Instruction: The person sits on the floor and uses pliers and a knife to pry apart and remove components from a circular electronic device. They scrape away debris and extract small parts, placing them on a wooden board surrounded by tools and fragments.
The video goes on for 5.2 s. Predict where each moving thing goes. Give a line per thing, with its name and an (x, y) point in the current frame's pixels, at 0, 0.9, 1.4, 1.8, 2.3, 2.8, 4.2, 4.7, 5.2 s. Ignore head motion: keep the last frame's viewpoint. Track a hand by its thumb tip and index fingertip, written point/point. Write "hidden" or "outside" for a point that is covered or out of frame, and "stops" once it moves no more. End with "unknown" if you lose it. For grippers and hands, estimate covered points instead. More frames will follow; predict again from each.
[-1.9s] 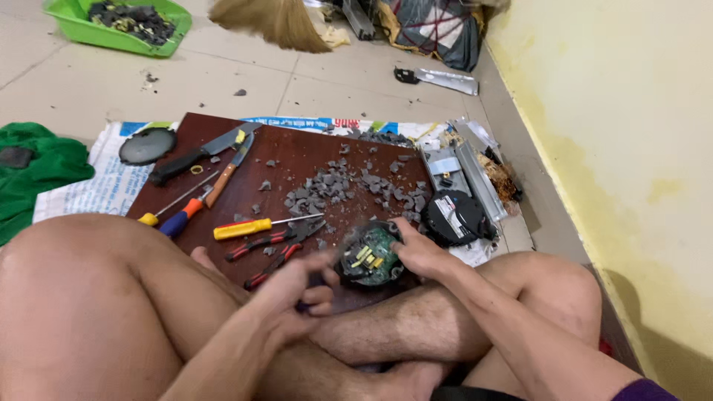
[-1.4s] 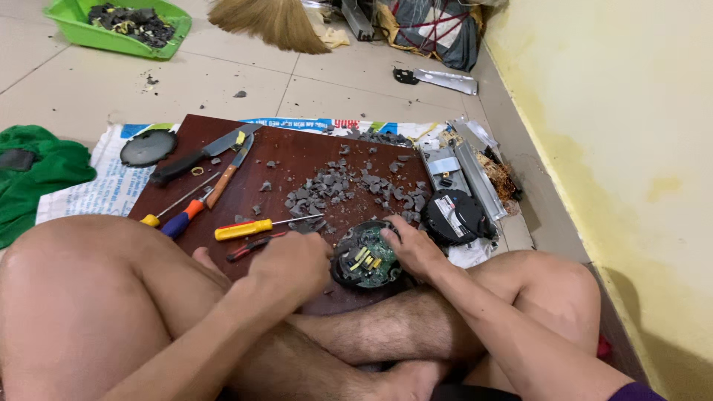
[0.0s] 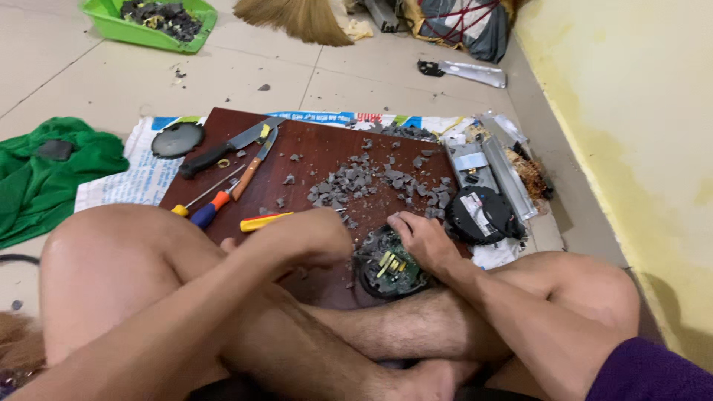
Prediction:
round black device with exposed circuit board: (391, 264) (385, 257) (390, 262) (392, 262) (395, 256) (395, 256) (399, 253) (398, 250) (397, 261)
long screwdriver with dark blue handle: hidden hidden (359, 262) (392, 287) (378, 275) (362, 274) (343, 260) (345, 269) (346, 278)
left hand: (342, 260)/(342, 261) (416, 297)/(412, 286) (334, 266)/(356, 275) (419, 315)/(410, 313) (377, 293)/(384, 292) (363, 287)/(367, 274) (337, 264)/(331, 273) (439, 298)/(420, 302) (334, 289)/(345, 284)
right hand: (389, 218)/(391, 227) (393, 220)/(401, 220) (397, 217)/(405, 236) (395, 216)/(402, 220) (406, 215)/(413, 226) (406, 212)/(415, 216) (396, 209)/(407, 212) (404, 212)/(415, 230) (398, 218)/(409, 214)

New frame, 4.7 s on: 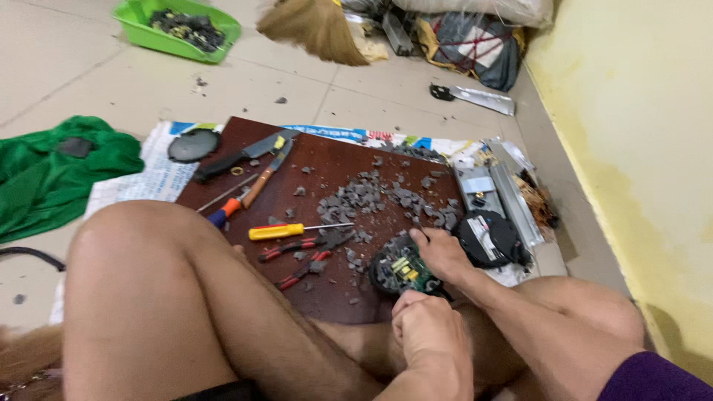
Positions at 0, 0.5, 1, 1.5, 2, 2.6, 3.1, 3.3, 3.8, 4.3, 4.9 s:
long screwdriver with dark blue handle: (352, 284) (354, 293) (352, 285) (351, 278) (350, 272) (370, 270) hidden hidden hidden hidden hidden
left hand: (444, 320)/(424, 323) (341, 304)/(351, 299) (355, 290)/(352, 286) (377, 283)/(376, 289) (346, 271)/(352, 270) (366, 274)/(356, 277) (366, 276)/(366, 276) (361, 277)/(356, 278) (354, 278)/(349, 279) (352, 277)/(355, 281) (366, 302)/(370, 296)
right hand: (412, 231)/(421, 250) (406, 237)/(416, 234) (406, 238)/(413, 241) (411, 231)/(415, 236) (414, 229)/(419, 231) (420, 231)/(424, 236) stops

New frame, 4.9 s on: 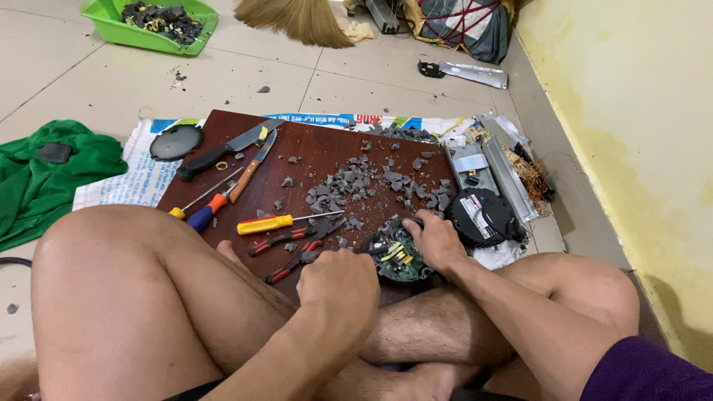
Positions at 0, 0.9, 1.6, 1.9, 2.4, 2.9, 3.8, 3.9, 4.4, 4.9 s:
long screwdriver with dark blue handle: hidden (332, 256) (348, 252) (344, 254) (344, 254) (335, 253) (338, 256) (339, 254) (329, 254) (342, 257)
left hand: (353, 290)/(359, 283) (326, 257)/(335, 257) (334, 262)/(334, 265) (336, 255)/(341, 255) (333, 260)/(333, 263) (331, 253)/(321, 265) (319, 262)/(312, 264) (326, 258)/(314, 261) (324, 249)/(296, 259) (329, 261)/(307, 268)
right hand: (405, 221)/(415, 215) (415, 217)/(418, 216) (411, 216)/(416, 215) (417, 213)/(421, 212) (415, 213)/(416, 213) (413, 215)/(417, 220) (404, 223)/(410, 228) (402, 224)/(408, 225) (402, 226)/(405, 231) (405, 223)/(409, 224)

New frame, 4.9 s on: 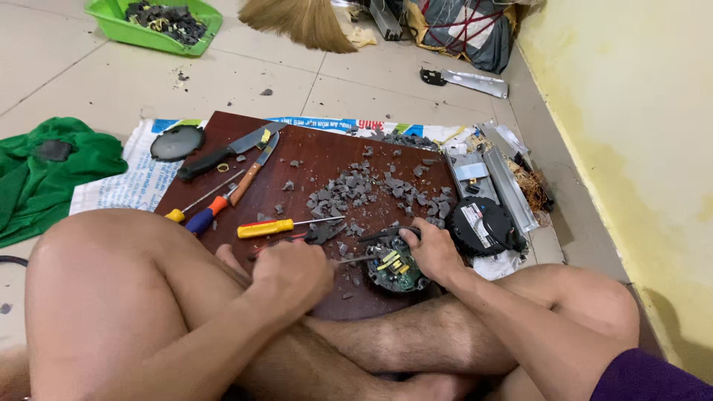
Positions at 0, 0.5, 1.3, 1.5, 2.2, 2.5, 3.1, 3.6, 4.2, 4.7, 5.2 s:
long screwdriver with dark blue handle: (342, 262) (348, 263) (366, 244) (327, 262) (337, 247) (337, 251) (327, 247) (320, 258) (315, 260) (318, 254) hidden
left hand: (329, 266)/(306, 272) (341, 264)/(327, 284) (345, 238)/(331, 247) (322, 264)/(306, 272) (325, 250)/(314, 255) (323, 256)/(316, 261) (308, 240)/(297, 243) (301, 247)/(295, 259) (296, 257)/(295, 265) (303, 250)/(300, 261) (354, 224)/(351, 221)
right hand: (406, 230)/(410, 230) (410, 221)/(414, 231) (406, 226)/(411, 229) (398, 226)/(409, 207) (375, 246)/(389, 240) (411, 191)/(428, 179) (409, 248)/(415, 227) (403, 245)/(412, 223) (408, 246)/(414, 226) (404, 245)/(411, 222) (398, 251)/(397, 238)

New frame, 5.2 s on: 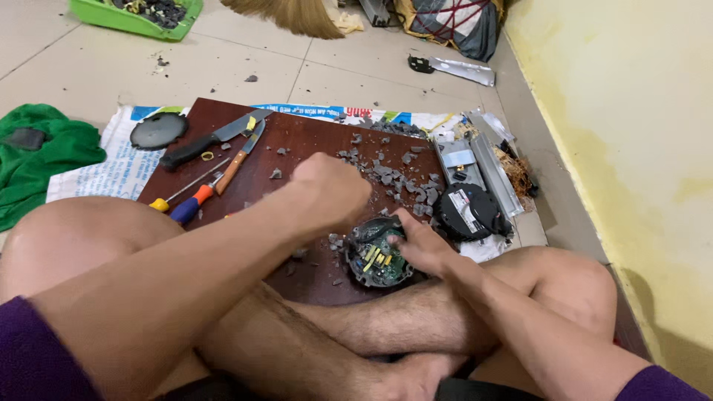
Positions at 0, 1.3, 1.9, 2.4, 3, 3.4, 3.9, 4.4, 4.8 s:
long screwdriver with dark blue handle: hidden (299, 255) (297, 250) (289, 216) (304, 253) stops
knife with wooden handle: (241, 156) (241, 156) (241, 156) (241, 156) (241, 156) (259, 153) (256, 165) (276, 167) (345, 189)
small silver metal component: hidden hidden hidden hidden (410, 227) (398, 241) (398, 240) (399, 239) (362, 239)
left hand: (341, 213)/(338, 210) (312, 249)/(317, 263) (302, 243)/(290, 257) (293, 238)/(292, 234) (258, 194)/(259, 195) (246, 186)/(231, 171) (237, 171)/(224, 180) (255, 188)/(235, 182) (358, 246)/(344, 246)
right hand: (386, 239)/(384, 227) (379, 238)/(383, 236) (381, 264)/(400, 260) (417, 220)/(402, 217) (410, 229)/(406, 228) (403, 243)/(388, 228) (402, 242)/(395, 229) (400, 239)/(394, 228) (366, 247)/(365, 233)

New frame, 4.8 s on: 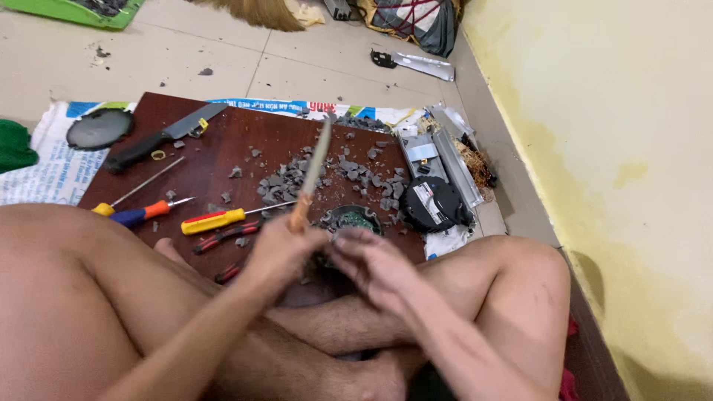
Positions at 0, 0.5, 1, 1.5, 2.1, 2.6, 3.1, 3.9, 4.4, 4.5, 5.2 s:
knife with wooden handle: (309, 187) (313, 200) (317, 199) (319, 201) (310, 198) (319, 243) (311, 245) stops
small silver metal component: (335, 236) (329, 251) (329, 251) (351, 235) (371, 225) (377, 224) (377, 223) (372, 230) stops
left hand: (332, 244)/(317, 244) (327, 250)/(310, 250) (318, 245)/(309, 247) (310, 220)/(312, 237) (301, 201)/(307, 212) (325, 244)/(312, 252) (318, 245)/(308, 247) (316, 248)/(307, 248) (323, 242)/(308, 257) stops
right hand: (339, 244)/(339, 230) (325, 259)/(330, 248) (328, 255)/(330, 248) (357, 237)/(351, 227) (373, 229)/(371, 221) (376, 227)/(375, 218) (375, 226)/(375, 218) (367, 232)/(369, 225) stops

